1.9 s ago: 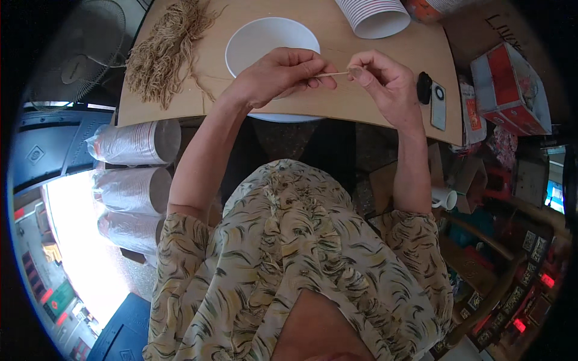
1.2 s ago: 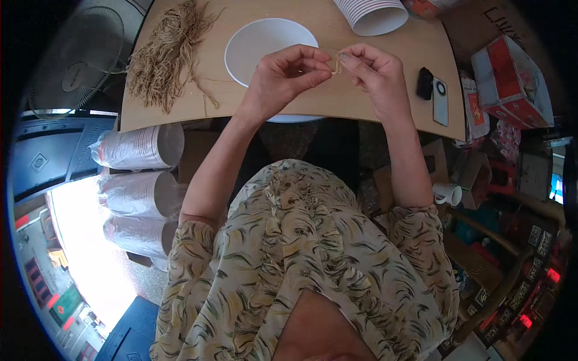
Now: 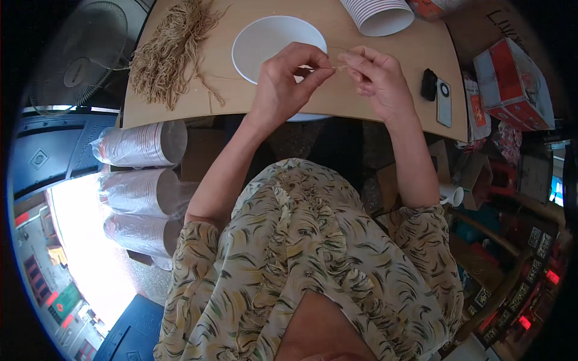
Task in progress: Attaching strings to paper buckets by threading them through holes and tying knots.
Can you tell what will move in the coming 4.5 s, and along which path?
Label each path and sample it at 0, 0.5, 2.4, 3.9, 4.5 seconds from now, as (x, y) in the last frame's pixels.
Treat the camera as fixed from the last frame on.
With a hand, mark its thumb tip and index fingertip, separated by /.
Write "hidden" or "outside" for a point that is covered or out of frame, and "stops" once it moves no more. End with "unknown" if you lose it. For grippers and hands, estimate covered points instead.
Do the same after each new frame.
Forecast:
right hand: (349, 57)/(343, 60) (351, 62)/(344, 55) (342, 75)/(341, 76) (343, 74)/(340, 66) (342, 76)/(344, 72)

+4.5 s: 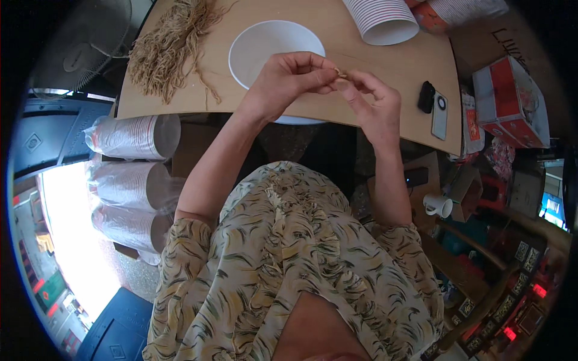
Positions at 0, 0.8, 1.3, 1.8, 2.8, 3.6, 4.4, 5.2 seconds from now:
piece of tan twine: (340, 74) (346, 83) (345, 89) (348, 91) (348, 89) (347, 90) (342, 86) (341, 86)
left hand: (330, 72)/(335, 70) (333, 80)/(341, 71) (334, 85)/(337, 77) (332, 87)/(339, 81) (331, 94)/(333, 90) (330, 91)/(332, 89) (334, 90)/(339, 78) (333, 88)/(331, 81)
right hand: (342, 83)/(345, 79) (358, 86)/(351, 90) (353, 90)/(347, 92) (361, 94)/(356, 98) (360, 86)/(357, 84) (363, 86)/(357, 85) (347, 84)/(345, 85) (347, 82)/(345, 88)

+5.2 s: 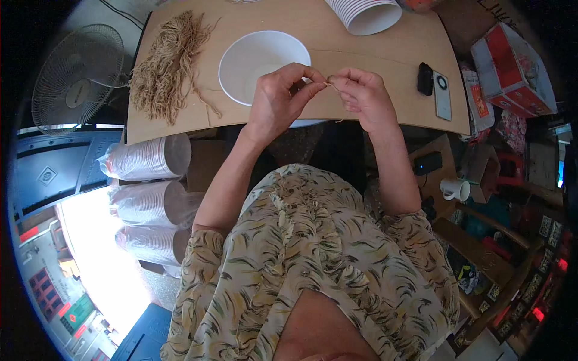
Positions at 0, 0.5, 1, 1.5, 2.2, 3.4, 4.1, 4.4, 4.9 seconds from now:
left hand: (320, 87)/(317, 80) (323, 84)/(324, 79) (321, 83)/(321, 77) (319, 76)/(321, 77) (320, 77)/(321, 75) (322, 88)/(322, 87) (324, 96)/(328, 87) (324, 95)/(326, 89) (323, 91)/(324, 84)
right hand: (334, 79)/(333, 85) (338, 78)/(337, 85) (336, 78)/(332, 85) (348, 64)/(339, 62) (329, 86)/(331, 82) (332, 95)/(332, 90) (339, 90)/(341, 90) (336, 93)/(339, 91) (337, 94)/(336, 92)

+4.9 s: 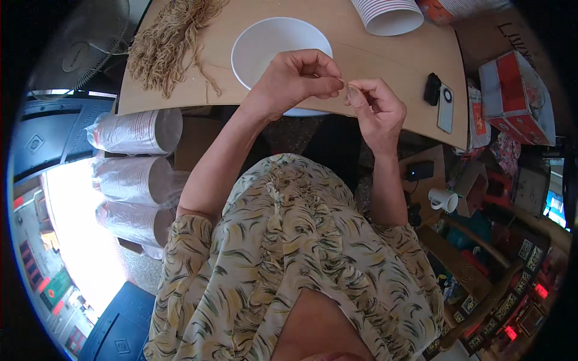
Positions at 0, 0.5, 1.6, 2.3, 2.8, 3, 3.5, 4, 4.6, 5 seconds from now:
piece of tan twine: (345, 83) (342, 82) (346, 91) (344, 81) (343, 79) (343, 80) (345, 80) (350, 78) (362, 112) (377, 111)
left hand: (337, 84)/(339, 77) (337, 87)/(337, 79) (336, 93)/(339, 87) (331, 91)/(331, 81) (328, 83)/(331, 79) (325, 78)/(329, 77) (325, 77)/(324, 75) (326, 81)/(326, 78) (338, 111)/(343, 102) (320, 98)/(322, 91)
right hand: (350, 89)/(350, 87) (358, 91)/(355, 76) (353, 92)/(347, 80) (356, 84)/(352, 83) (355, 83)/(351, 83) (356, 83)/(351, 84) (360, 80)/(355, 81) (370, 77)/(367, 78) (376, 115)/(380, 106) (428, 137)/(426, 142)

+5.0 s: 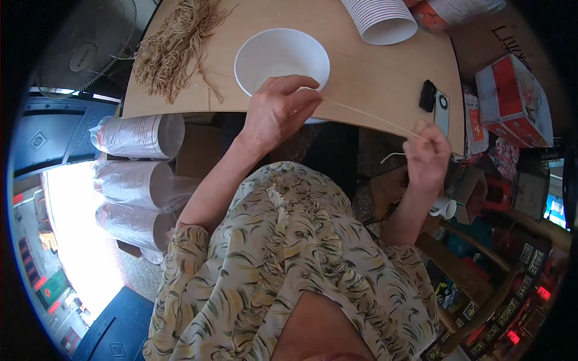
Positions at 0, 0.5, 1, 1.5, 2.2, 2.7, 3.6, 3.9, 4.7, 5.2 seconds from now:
white and orange paper bucket: (282, 65) (289, 66) (282, 60) (280, 65) (288, 57) (282, 56) (282, 56) (282, 56) (285, 53) (283, 49)
piece of tan twine: (370, 116) (390, 108) (386, 87) (395, 91) (381, 65) (330, 55) (319, 72) (320, 78) (327, 70) (326, 61)
left hand: (316, 104)/(318, 98) (269, 107)/(277, 70) (294, 102)/(295, 72) (333, 80)/(332, 72) (273, 93)/(272, 86) (327, 116)/(329, 106) (308, 128)/(305, 124) (301, 120)/(301, 118) (285, 88)/(283, 81) (291, 84)/(286, 77)
right hand: (421, 139)/(419, 144) (453, 135)/(440, 127) (448, 115)/(437, 106) (456, 128)/(447, 116) (424, 92)/(412, 83) (365, 72)/(347, 71) (315, 120)/(315, 106) (315, 125)/(319, 120) (315, 106)/(321, 107) (305, 96)/(313, 101)

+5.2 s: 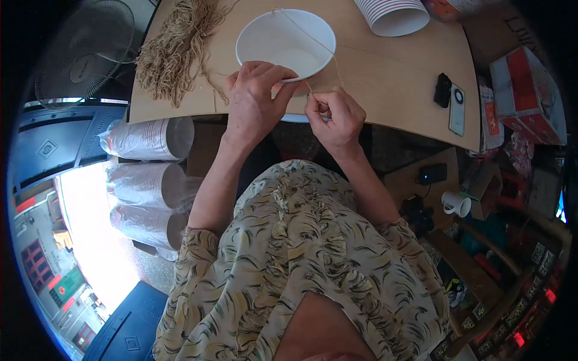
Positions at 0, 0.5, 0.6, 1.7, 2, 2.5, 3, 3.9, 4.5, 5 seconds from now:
white and orange paper bucket: (286, 48) (291, 53) (293, 54) (289, 60) (278, 50) (280, 56) (280, 59) (282, 66) stops
piece of tan twine: (334, 58) (331, 58) (331, 58) (296, 87) (291, 72) (291, 67) (290, 66) (295, 67) (294, 60) (285, 63)
left hand: (297, 84)/(292, 77) (298, 92)/(298, 86) (298, 95)/(300, 87) (290, 88)/(289, 81) (275, 62)/(278, 62) (274, 62)/(286, 73) (287, 73)/(296, 81) (281, 71)/(301, 76) (280, 74)/(288, 70) (281, 77)/(277, 65)
right hand: (313, 96)/(321, 102) (310, 94)/(318, 98) (310, 96)/(317, 98) (338, 75)/(335, 58) (308, 79)/(300, 62) (308, 75)/(300, 69) (305, 75)/(293, 61) (309, 55)/(306, 52) (299, 52)/(298, 51) (289, 57)/(285, 57)

